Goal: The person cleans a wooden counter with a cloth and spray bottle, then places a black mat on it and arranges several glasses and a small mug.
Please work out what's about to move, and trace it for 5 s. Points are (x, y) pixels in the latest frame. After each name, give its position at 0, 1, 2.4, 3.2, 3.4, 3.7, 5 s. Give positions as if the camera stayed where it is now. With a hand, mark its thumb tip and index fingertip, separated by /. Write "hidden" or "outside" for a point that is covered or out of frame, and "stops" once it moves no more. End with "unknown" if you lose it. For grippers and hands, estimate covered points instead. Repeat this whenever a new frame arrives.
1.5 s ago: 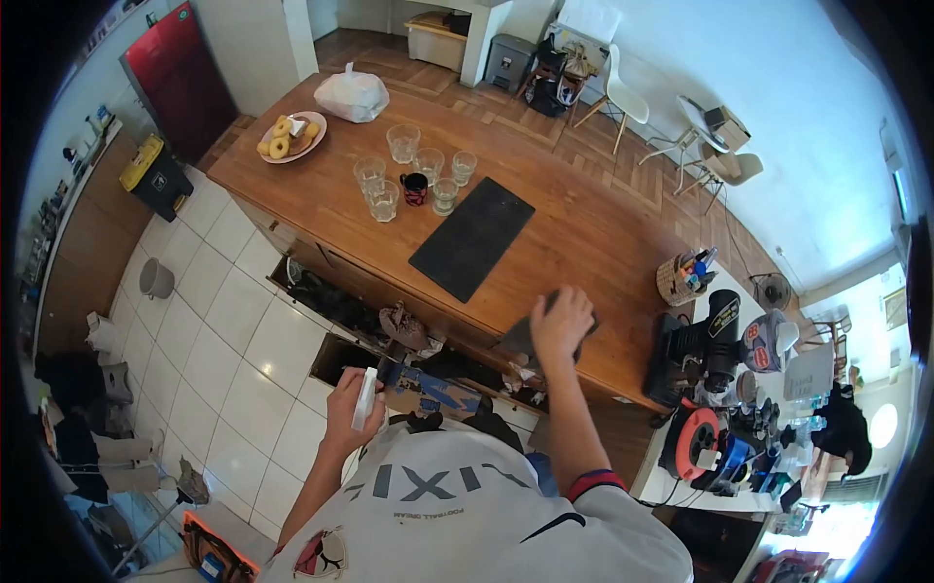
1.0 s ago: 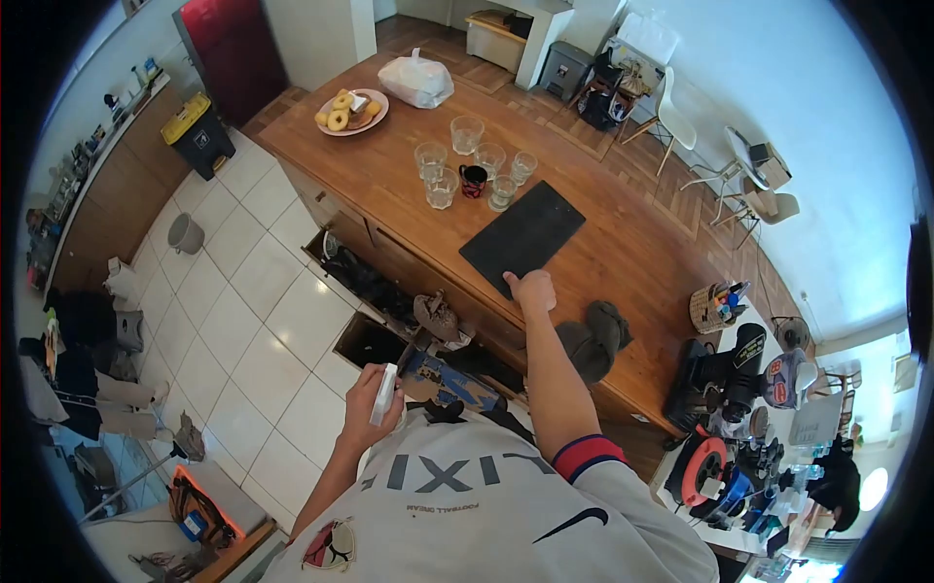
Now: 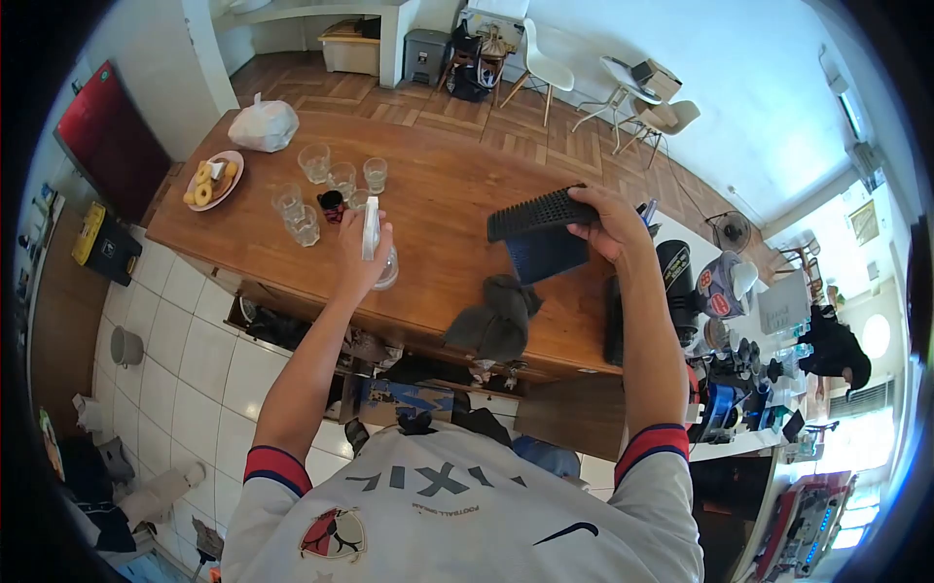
black rubber mat: (541, 230) (511, 186) (528, 200) stops
left hand: (388, 227)/(382, 219) (457, 281)/(443, 269) stops
right hand: (573, 186)/(567, 189) (553, 154)/(556, 155) (578, 214)/(588, 214) (581, 207)/(589, 205) (581, 208)/(588, 206) (583, 209)/(588, 207) (480, 212)/(487, 204)

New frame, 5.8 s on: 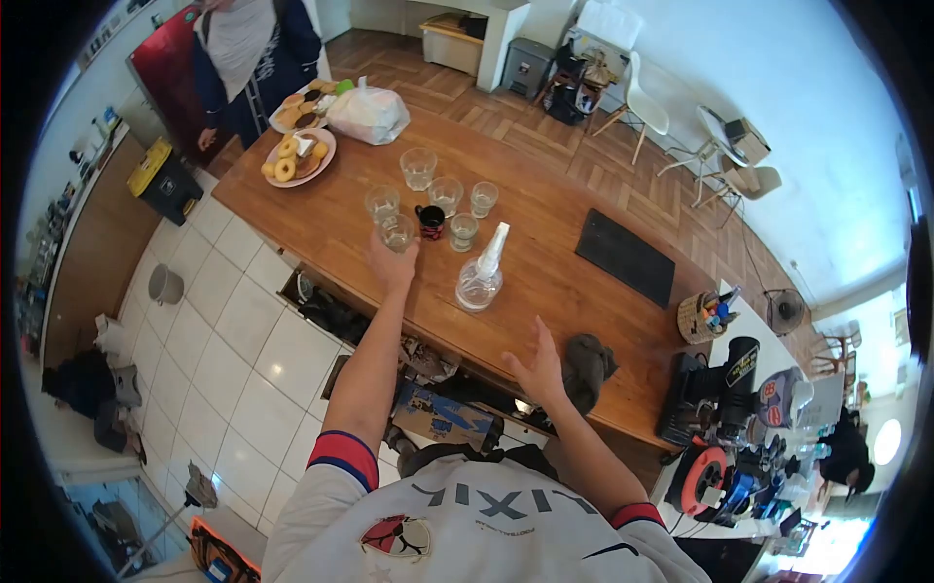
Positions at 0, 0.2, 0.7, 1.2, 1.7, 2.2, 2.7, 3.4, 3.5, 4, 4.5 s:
large clear glass: (394, 233) (392, 254) (517, 406) (610, 419) (640, 375) (634, 241) (615, 221) (611, 223) stops
large clear glass: (382, 203) (382, 203) (382, 203) (381, 205) (355, 254) (425, 441) (494, 422) (649, 320) (637, 311) (613, 239) (608, 244)
left hand: (416, 240)/(376, 227) (420, 261)/(384, 244) (502, 423)/(492, 355) (392, 218)/(353, 202) (380, 262)/(356, 243) (442, 448)/(417, 424) (520, 448)/(488, 405) (655, 346)/(636, 297) (631, 339)/(616, 293) (544, 331)/(527, 305) (544, 332)/(527, 306)
right hand: (507, 355)/(539, 316) (530, 373)/(545, 349) (539, 375)/(501, 382) (628, 407)/(594, 404) (663, 377)/(637, 366) (644, 236)/(653, 240) (617, 225)/(642, 215) (666, 324)/(641, 311) (665, 310)/(642, 300) (596, 241)/(626, 234) (599, 218)/(618, 206)

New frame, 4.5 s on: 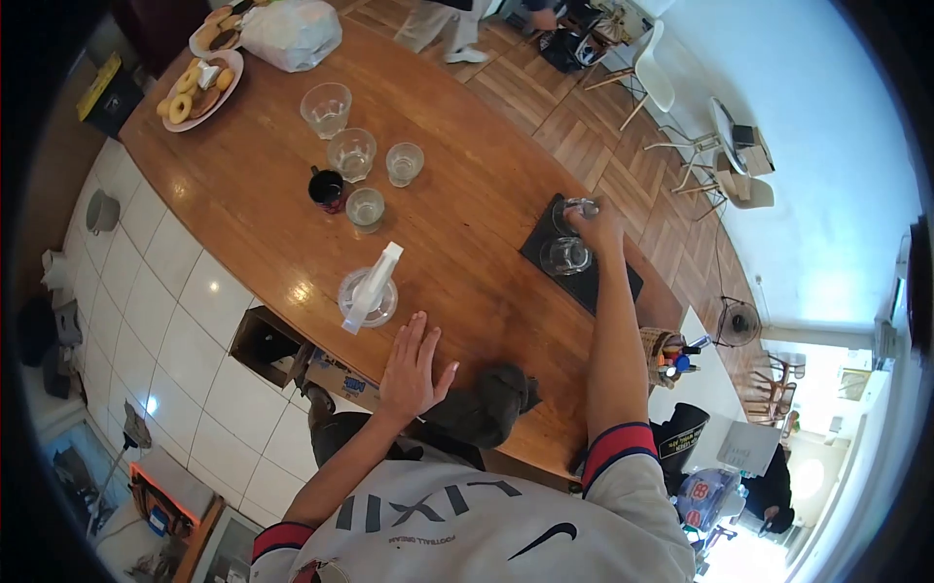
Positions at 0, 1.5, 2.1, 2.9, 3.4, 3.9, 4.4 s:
large clear glass: (352, 153) (352, 153) (355, 150) (633, 248) (590, 209) stops
left hand: (452, 364)/(434, 328) (374, 418)/(364, 392) (261, 456)/(251, 445) (273, 427)/(263, 416) (272, 450)/(261, 440) (267, 276)/(252, 260) (300, 245)/(276, 231)
right hand: (565, 213)/(594, 201) (432, 175)/(460, 151) (321, 153)/(364, 146) (630, 251)/(642, 229) (572, 213)/(615, 201) stops

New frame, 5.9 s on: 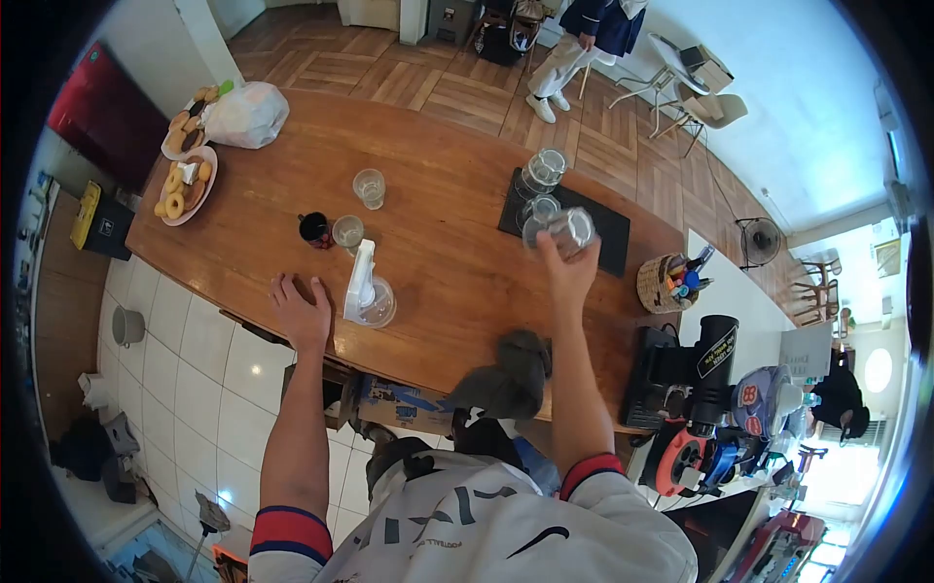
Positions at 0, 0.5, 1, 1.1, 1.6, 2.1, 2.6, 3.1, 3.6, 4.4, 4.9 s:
large clear glass: (562, 233) (546, 205) stops
small clear glass: (369, 188) (369, 188) (369, 188) (370, 189) (509, 272) (579, 208) (575, 196) stops
small clear glass: (349, 233) (349, 233) (349, 233) (349, 233) (349, 233) (349, 233) (349, 233) (349, 233) (349, 233) (515, 278) (603, 241)
right hand: (542, 233)/(569, 219) (522, 206)/(566, 194) (368, 210)/(386, 176) (359, 210)/(377, 174) (508, 259)/(507, 244) (581, 214)/(590, 202) (575, 210)/(577, 185) (571, 206)/(574, 178) (441, 218)/(446, 188) (508, 269)/(516, 246) (603, 249)/(613, 242)

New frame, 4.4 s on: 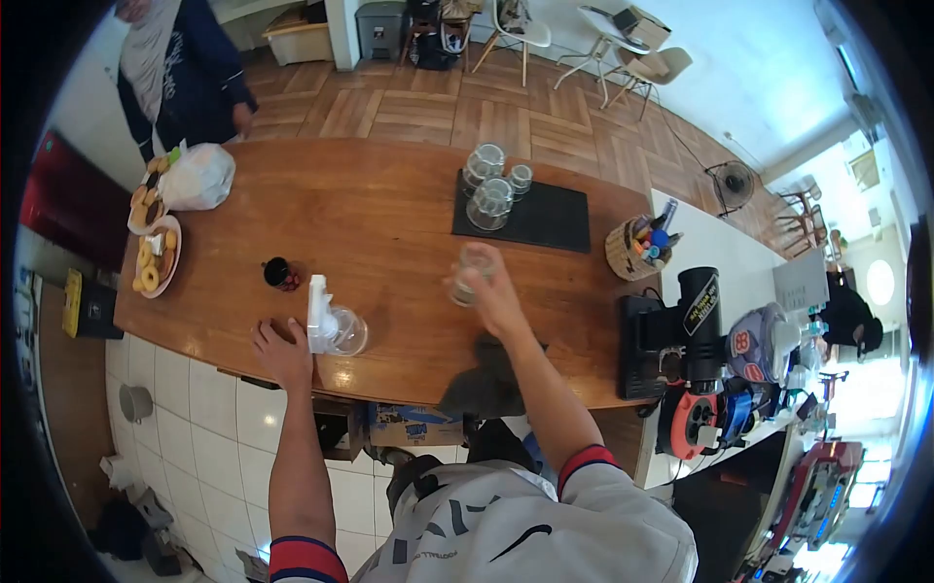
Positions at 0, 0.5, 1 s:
small clear glass: (470, 278) (560, 221) (559, 219)
right hand: (460, 271)/(466, 247) (561, 230)/(571, 220) (579, 227)/(582, 205)

